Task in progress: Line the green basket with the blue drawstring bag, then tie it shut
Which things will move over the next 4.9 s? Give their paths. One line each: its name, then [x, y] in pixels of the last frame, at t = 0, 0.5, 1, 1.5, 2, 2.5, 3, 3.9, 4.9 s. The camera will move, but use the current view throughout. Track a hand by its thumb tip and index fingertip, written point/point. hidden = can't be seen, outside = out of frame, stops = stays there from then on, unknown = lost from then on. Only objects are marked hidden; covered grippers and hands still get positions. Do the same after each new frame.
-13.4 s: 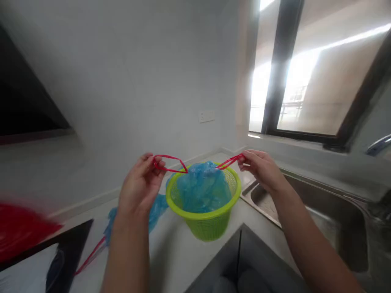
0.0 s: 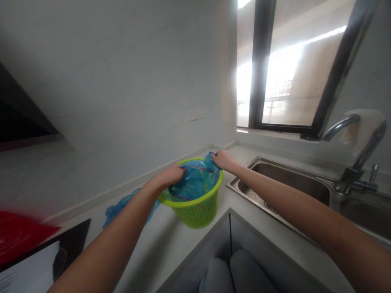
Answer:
blue drawstring bag: [195, 179] [188, 174] [186, 182] [188, 182] [188, 191] [189, 193] [188, 187] [186, 185] [185, 181]
left hand: [185, 171]/[188, 175] [163, 162]/[165, 166] [161, 180]/[161, 188] [157, 204]/[158, 198] [163, 217]/[166, 217] [144, 209]/[152, 209] [151, 203]/[153, 197] [158, 184]/[158, 182] [158, 203]/[158, 206]
right hand: [212, 155]/[215, 160] [204, 156]/[207, 160] [215, 163]/[212, 163] [220, 177]/[220, 179] [221, 203]/[220, 205] [235, 172]/[233, 174] [226, 173]/[226, 174] [218, 175]/[223, 179] [212, 167]/[212, 166]

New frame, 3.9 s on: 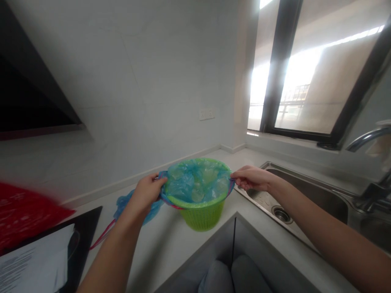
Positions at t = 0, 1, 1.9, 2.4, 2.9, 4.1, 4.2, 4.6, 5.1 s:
blue drawstring bag: [197, 184] [195, 179] [200, 181] [201, 180] [199, 176] [202, 173] [202, 172] [204, 171] [205, 170]
left hand: [170, 179]/[170, 177] [169, 198]/[169, 201] [158, 185]/[158, 188] [180, 165]/[176, 165] [178, 159]/[179, 160] [185, 188]/[185, 200] [181, 187]/[183, 198] [180, 177]/[183, 184] [186, 171]/[183, 174]
right hand: [229, 177]/[235, 181] [222, 168]/[222, 167] [232, 164]/[236, 172] [233, 174]/[237, 177] [225, 168]/[229, 173] unknown

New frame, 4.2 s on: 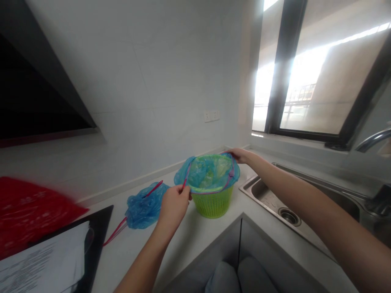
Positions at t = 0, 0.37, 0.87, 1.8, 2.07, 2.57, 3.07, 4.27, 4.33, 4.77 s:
blue drawstring bag: [208, 173] [210, 171] [212, 170] [211, 164] [213, 159] [215, 159] [214, 161] [210, 163] [210, 162] [213, 163]
left hand: [189, 187]/[191, 197] [188, 178]/[190, 184] [193, 171]/[190, 175] [174, 163]/[170, 165] [172, 163]/[170, 154] [176, 152]/[174, 155] [171, 158]/[172, 156] [165, 160]/[160, 159] [165, 159]/[160, 158] [176, 160]/[177, 161]
right hand: [224, 155]/[223, 156] [220, 143]/[219, 146] [217, 151]/[221, 150] [245, 138]/[249, 137] [249, 139]/[249, 128] [256, 140]/[257, 137] [259, 143]/[256, 138] [257, 145]/[263, 147] [257, 145]/[264, 147] [263, 141]/[265, 142]

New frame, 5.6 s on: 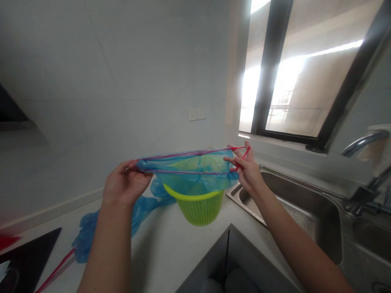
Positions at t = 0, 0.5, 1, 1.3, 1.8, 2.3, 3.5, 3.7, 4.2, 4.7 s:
blue drawstring bag: [192, 171] [197, 171] [196, 177] [201, 181] [199, 178] [202, 181] [199, 182] [200, 183] [196, 181] [197, 178]
left hand: [138, 165]/[129, 164] [161, 166]/[162, 160] [173, 158]/[175, 153] [194, 163]/[199, 152] [189, 163]/[191, 165] [195, 155]/[197, 162] [196, 158]/[191, 154] [197, 157]/[194, 158] [194, 158]/[194, 162] [189, 159]/[191, 159]
right hand: [233, 158]/[244, 140] [247, 150]/[252, 143] [214, 150]/[207, 150] [191, 158]/[189, 159] [197, 143]/[197, 144] unknown

